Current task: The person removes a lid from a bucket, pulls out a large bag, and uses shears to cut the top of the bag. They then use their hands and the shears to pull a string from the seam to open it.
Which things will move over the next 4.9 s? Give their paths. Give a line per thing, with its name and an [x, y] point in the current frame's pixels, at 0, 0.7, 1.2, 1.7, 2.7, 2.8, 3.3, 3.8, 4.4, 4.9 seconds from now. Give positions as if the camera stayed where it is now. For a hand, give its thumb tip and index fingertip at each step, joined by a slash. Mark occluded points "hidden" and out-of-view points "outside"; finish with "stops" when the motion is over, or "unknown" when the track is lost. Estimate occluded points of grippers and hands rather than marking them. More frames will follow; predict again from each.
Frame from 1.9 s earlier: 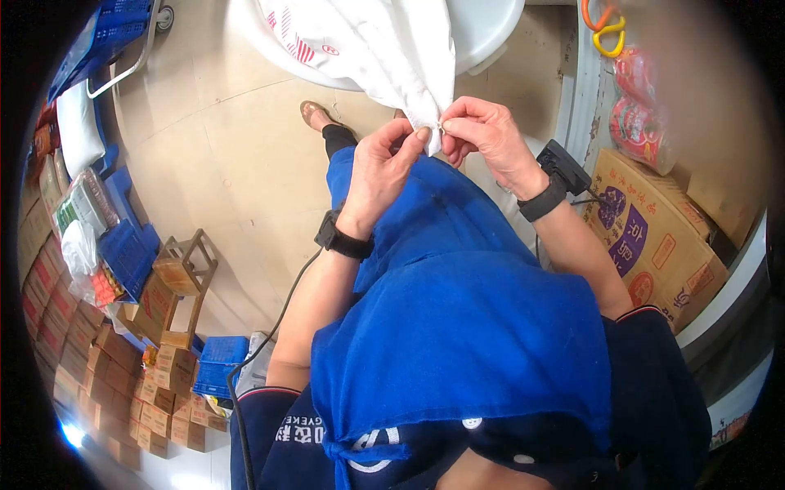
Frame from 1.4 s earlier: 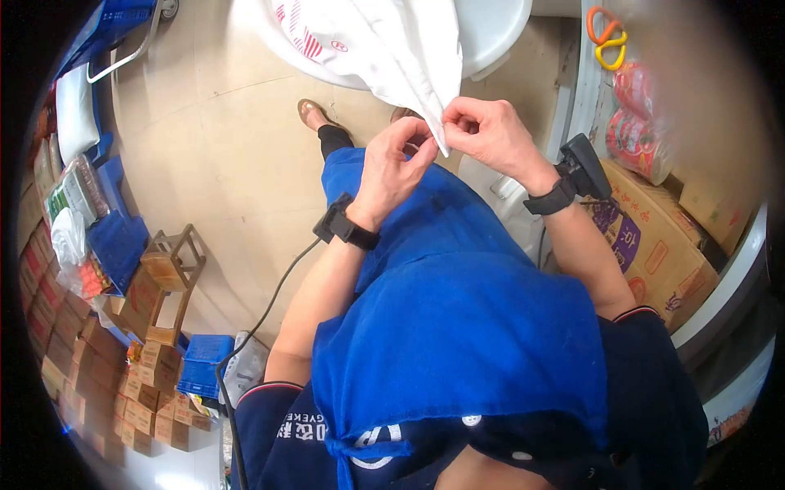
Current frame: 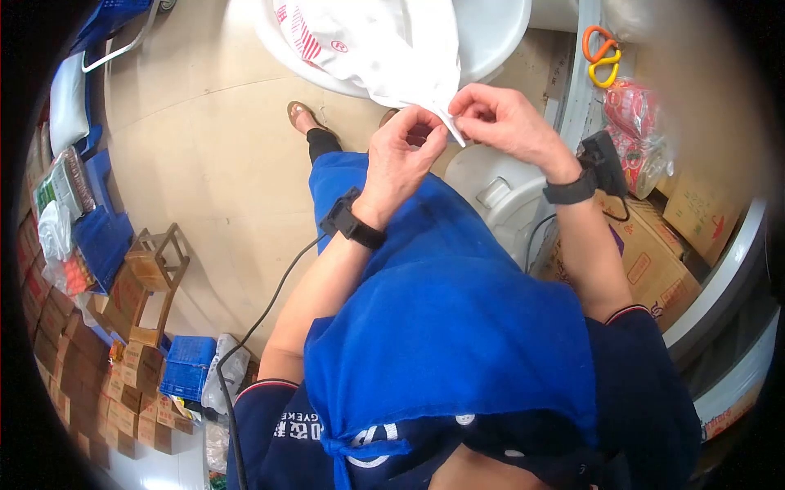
white woven sack with red print: [383, 43] [391, 35] [402, 28] [404, 22] [401, 33] [399, 35] [396, 35] outside outside [389, 8]
shears with orange and yellow handles: [601, 53] [601, 53] [601, 53] [601, 53] [601, 53] [601, 53] [601, 53] [601, 53] [597, 52] [543, 159]
left hand: [443, 129]/[439, 130] [448, 135]/[443, 135] [438, 143]/[433, 142] [447, 125]/[439, 129] [445, 128]/[437, 133] [442, 129]/[433, 134] [441, 133]/[435, 133] [436, 131]/[425, 137] [438, 130]/[427, 137] [444, 123]/[435, 127]
right hand: [460, 117]/[457, 117] [467, 119]/[462, 114] [468, 115]/[464, 111] [468, 114]/[468, 110] [470, 111]/[468, 104] [471, 112]/[469, 106] [468, 109]/[465, 105] [566, 55]/[569, 43] [592, 49]/[608, 62] [544, 180]/[535, 160]

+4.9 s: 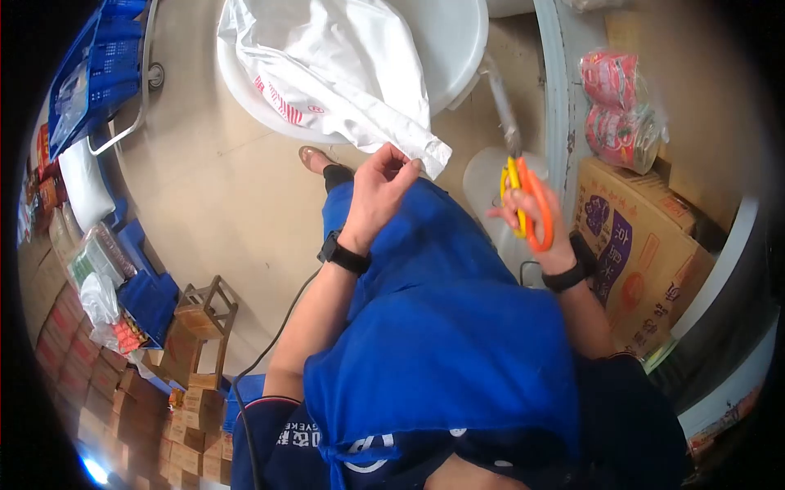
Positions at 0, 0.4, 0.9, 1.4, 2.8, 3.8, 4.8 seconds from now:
shears with orange and yellow handles: [518, 171] [501, 212] [496, 210] [489, 200] [470, 192] [460, 191] [458, 187]
right hand: [521, 193]/[513, 173] [490, 245]/[507, 217] [490, 243]/[512, 213] [483, 233]/[506, 199] [461, 232]/[486, 195] [449, 229]/[474, 196] [450, 223]/[465, 197]

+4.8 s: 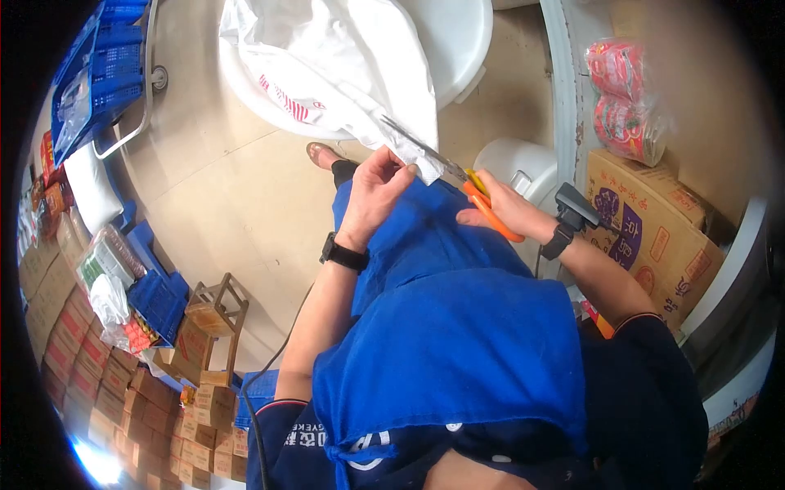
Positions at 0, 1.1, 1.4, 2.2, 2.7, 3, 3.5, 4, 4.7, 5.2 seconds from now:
white woven sack with red print: [341, 70] [336, 72] [337, 47] [329, 57] [333, 71] [340, 74] [336, 81] [333, 76] [338, 79] [345, 85]
shears with orange and yellow handles: [466, 181] [543, 186] [563, 90] [572, 15] [567, 21] stops
left hand: [414, 166]/[413, 164] [413, 176]/[406, 178] [415, 179]/[409, 182] [415, 181]/[411, 183] [413, 187]/[415, 185] [406, 188]/[414, 185] [309, 174]/[316, 167] [357, 193]/[353, 181] [415, 157]/[406, 145] [408, 154]/[407, 146]
right hand: [458, 218]/[474, 191] [544, 216]/[532, 206] [556, 102]/[554, 107] [570, 5]/[571, 21] [451, 157]/[448, 146] [453, 152]/[452, 149] [428, 110]/[426, 113] [441, 120]/[443, 120] [431, 136]/[426, 146] [428, 148]/[421, 154]

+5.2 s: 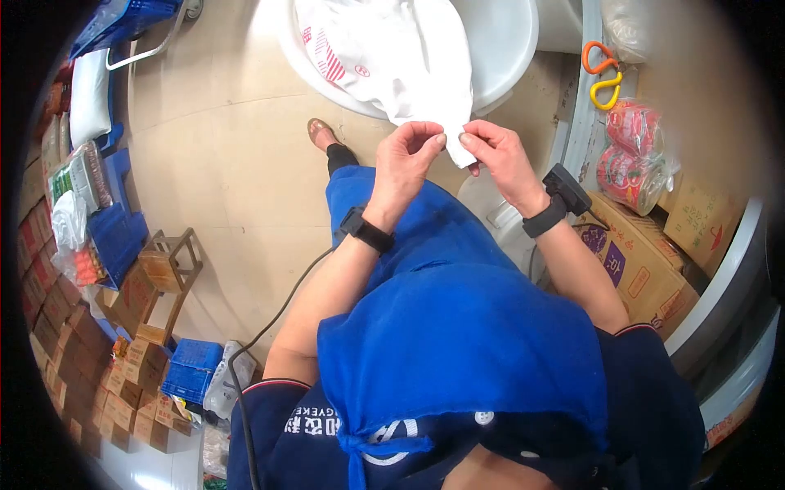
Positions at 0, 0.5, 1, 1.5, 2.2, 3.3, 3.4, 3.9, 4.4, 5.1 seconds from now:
white woven sack with red print: [395, 59] [394, 56] [392, 54] [393, 55] [394, 55] [391, 31] [382, 18] [367, 13] [359, 13] outside
left hand: [441, 137]/[439, 131] [435, 143]/[433, 149] [438, 142]/[436, 142] [406, 133]/[415, 136] [434, 140]/[435, 143] [421, 153]/[422, 158] [425, 156]/[424, 159] [228, 110]/[235, 112] [140, 95]/[147, 97] outside
right hand: [464, 135]/[453, 140] [471, 137]/[467, 133] [462, 146]/[458, 139] [469, 136]/[465, 132] [461, 148]/[453, 148] [446, 125]/[447, 117] [429, 112]/[433, 106] [451, 61]/[462, 47] outside outside

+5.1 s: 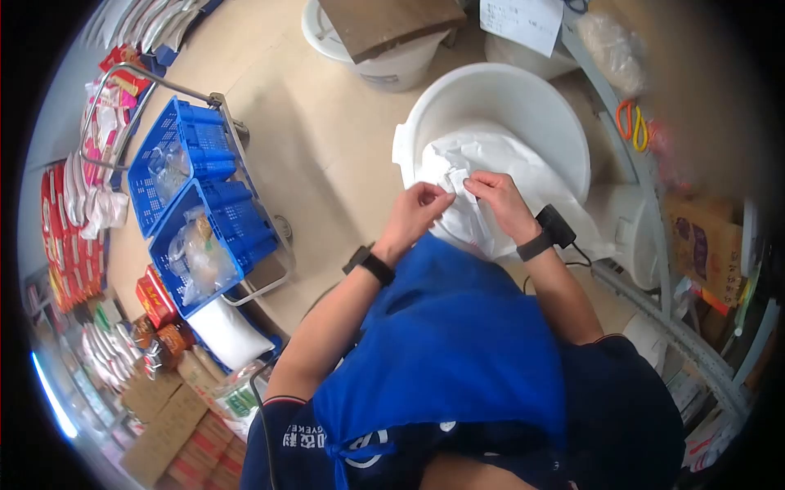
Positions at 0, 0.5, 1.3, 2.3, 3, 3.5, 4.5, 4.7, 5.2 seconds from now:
white woven sack with red print: [497, 190] [496, 184] [504, 185] [511, 196] [507, 203] [512, 201] [501, 184] [492, 181] [465, 175]
shears with orange and yellow handles: [632, 124] [632, 124] [629, 124] [576, 263] [521, 264] [530, 225] [526, 231] [458, 231] [448, 204]
left hand: [451, 199]/[445, 201] [456, 185]/[453, 187] [441, 181]/[432, 183] [446, 186]/[452, 178] [442, 193]/[450, 192] [444, 186]/[443, 184] [455, 181]/[449, 185] [452, 182]/[446, 186] [415, 181]/[409, 185]
right hand: [467, 182]/[469, 195] [472, 168]/[472, 177] [629, 112]/[637, 123] [564, 260]/[565, 262] [506, 256]/[506, 261] [520, 236]/[531, 243] [509, 217]/[516, 225] [441, 213]/[450, 221] [434, 188]/[438, 201]

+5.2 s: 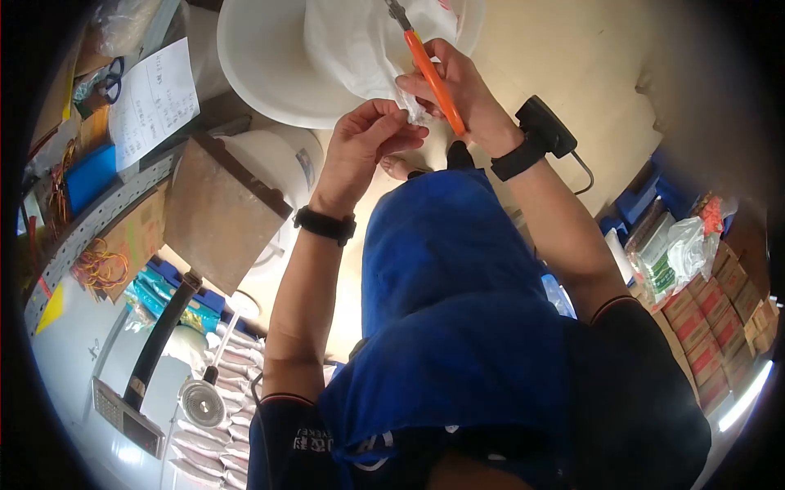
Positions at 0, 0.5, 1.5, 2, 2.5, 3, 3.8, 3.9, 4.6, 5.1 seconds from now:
white woven sack with red print: [368, 43] [365, 75] [374, 72] [384, 81] [379, 80] [377, 81] [374, 77] [374, 78] [377, 75] [386, 70]
shears with orange and yellow handles: [417, 51] [423, 94] [511, 207] [505, 212] [490, 188] [477, 173] [470, 181] [470, 181] [466, 188] [497, 236]
left hand: [397, 110]/[406, 115] [401, 144]/[398, 137] [458, 126]/[455, 116] [454, 135]/[453, 124] [452, 141]/[452, 132] [452, 142]/[449, 135] [448, 146]/[446, 140] [446, 146]/[445, 140] [436, 151]/[436, 147] [411, 186]/[421, 173]
right hand: [399, 80]/[417, 67] [394, 101]/[409, 91] [517, 257]/[501, 217] [508, 253]/[499, 229] [482, 232]/[487, 203] [472, 221]/[473, 188] [462, 239]/[466, 196] [468, 235]/[466, 192] [470, 243]/[460, 212] [509, 288]/[491, 239]

